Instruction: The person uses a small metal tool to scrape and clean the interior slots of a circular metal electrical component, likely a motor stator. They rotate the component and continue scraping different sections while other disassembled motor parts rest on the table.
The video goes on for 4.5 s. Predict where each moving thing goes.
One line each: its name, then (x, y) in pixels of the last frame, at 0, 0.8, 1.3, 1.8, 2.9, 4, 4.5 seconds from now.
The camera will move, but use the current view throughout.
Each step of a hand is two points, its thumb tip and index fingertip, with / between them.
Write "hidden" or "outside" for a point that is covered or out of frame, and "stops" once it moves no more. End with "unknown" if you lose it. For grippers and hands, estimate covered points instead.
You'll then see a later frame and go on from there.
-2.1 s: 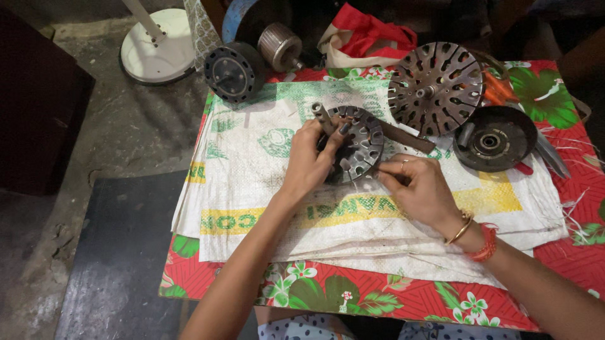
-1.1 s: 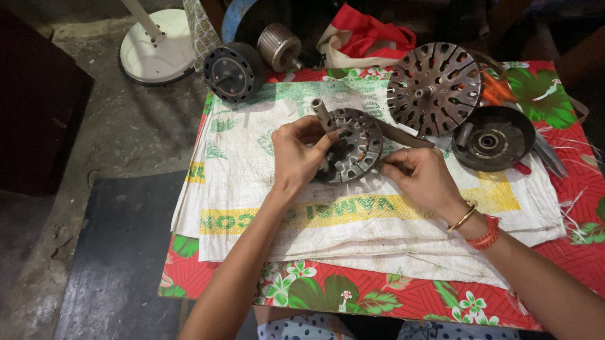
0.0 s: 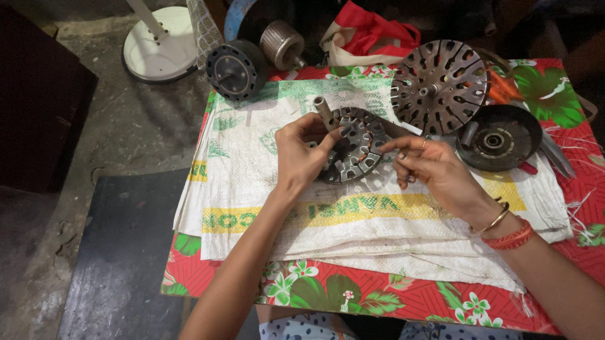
left hand: (339, 132)/(336, 126) (349, 140)/(343, 131) (344, 136)/(338, 130) (344, 134)/(336, 131) (359, 159)/(335, 140) stops
right hand: (401, 158)/(383, 153) (381, 184)/(364, 160) (379, 186)/(363, 160) (379, 178)/(364, 153) (377, 177)/(384, 149) (431, 151)/(418, 175) (460, 138)/(447, 163)

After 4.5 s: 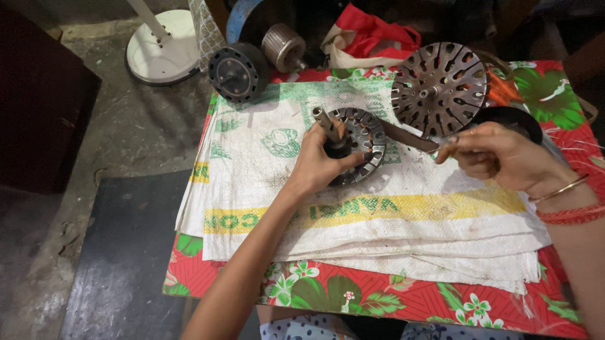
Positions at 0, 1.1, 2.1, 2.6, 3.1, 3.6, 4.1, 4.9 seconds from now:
right hand: (461, 139)/(448, 164) (459, 129)/(463, 122) (388, 174)/(383, 166) (390, 164)/(387, 159) (395, 152)/(392, 148) (398, 154)/(392, 149) (400, 153)/(394, 146) (394, 148)/(392, 139)

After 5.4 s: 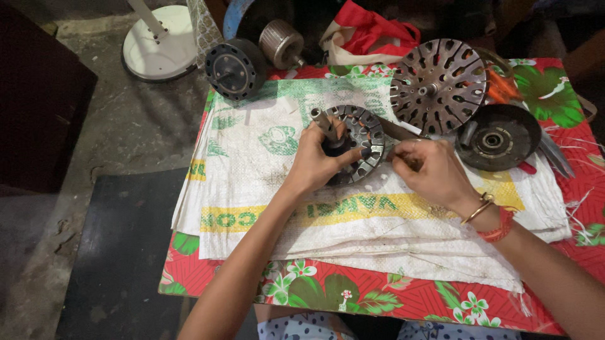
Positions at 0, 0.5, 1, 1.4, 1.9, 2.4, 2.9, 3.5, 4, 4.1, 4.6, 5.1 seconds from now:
right hand: (396, 162)/(393, 155) (387, 169)/(387, 161) (390, 158)/(387, 148) (386, 163)/(386, 153) (385, 157)/(387, 149) (387, 155)/(391, 150) (392, 156)/(393, 149) (402, 154)/(393, 144) (399, 150)/(393, 148) (400, 152)/(393, 148) (407, 154)/(390, 146) (400, 148)/(399, 141)

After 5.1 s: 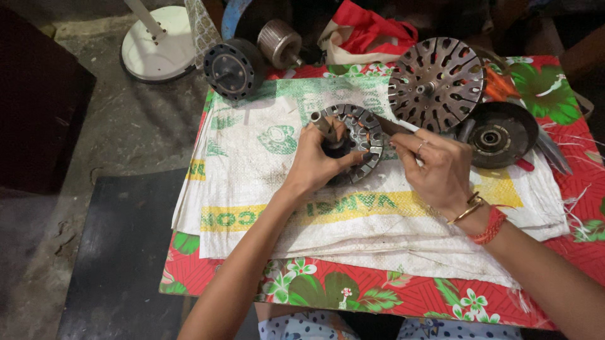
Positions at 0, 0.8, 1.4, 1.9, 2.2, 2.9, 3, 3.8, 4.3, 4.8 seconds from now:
left hand: (363, 157)/(331, 145) (366, 163)/(344, 146) (343, 156)/(345, 144) (358, 161)/(339, 142) (358, 160)/(337, 141) (361, 157)/(333, 143) stops
right hand: (398, 146)/(396, 139) (382, 153)/(380, 149) (381, 163)/(370, 155) (380, 181)/(362, 152) (380, 179)/(358, 146) (387, 160)/(381, 156) (387, 159)/(381, 154) (390, 152)/(391, 144) (393, 150)/(393, 145) (397, 148)/(389, 142)

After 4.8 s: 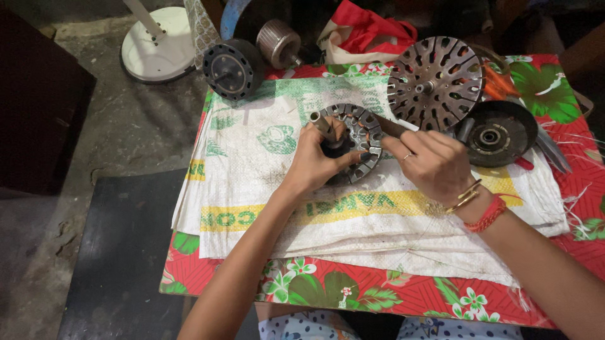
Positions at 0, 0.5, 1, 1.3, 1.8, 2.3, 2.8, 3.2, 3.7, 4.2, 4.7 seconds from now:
left hand: (362, 158)/(332, 144) (362, 164)/(344, 148) (358, 157)/(342, 145) (354, 158)/(337, 144) (358, 161)/(335, 139) (356, 160)/(332, 142) (355, 161)/(333, 143) (357, 160)/(332, 141) (345, 131)/(334, 129) (359, 140)/(339, 134) (356, 145)/(343, 130)
right hand: (396, 148)/(388, 141) (371, 155)/(374, 148) (371, 173)/(369, 162) (382, 175)/(365, 158) (375, 174)/(360, 143) (379, 170)/(386, 147) (374, 175)/(378, 166) (372, 175)/(378, 164) (375, 173)/(378, 164) (377, 169)/(382, 161) (377, 161)/(372, 148)

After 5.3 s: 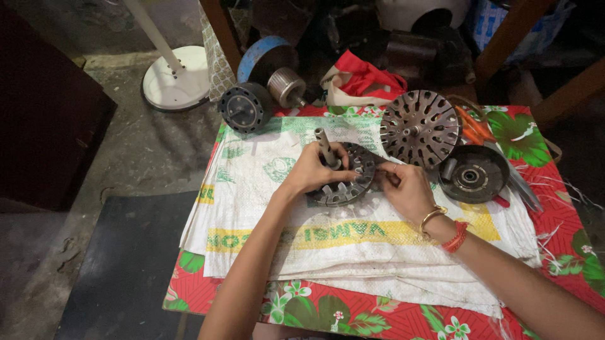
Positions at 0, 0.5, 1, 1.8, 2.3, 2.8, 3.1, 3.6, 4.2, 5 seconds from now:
left hand: (355, 178)/(343, 168) (356, 178)/(339, 172) (356, 178)/(341, 172) (360, 180)/(362, 164) (351, 176)/(356, 160) (357, 173)/(353, 156) (358, 174)/(353, 156) (357, 174)/(351, 156) (337, 155)/(337, 146) (357, 174)/(340, 163)
right hand: (382, 178)/(378, 170) (384, 179)/(383, 171) (381, 172)/(384, 166) (373, 176)/(376, 170) (365, 189)/(365, 183) (373, 200)/(360, 180) (373, 196)/(365, 187) (374, 197)/(375, 194) (380, 201)/(376, 196) (390, 171)/(384, 172)

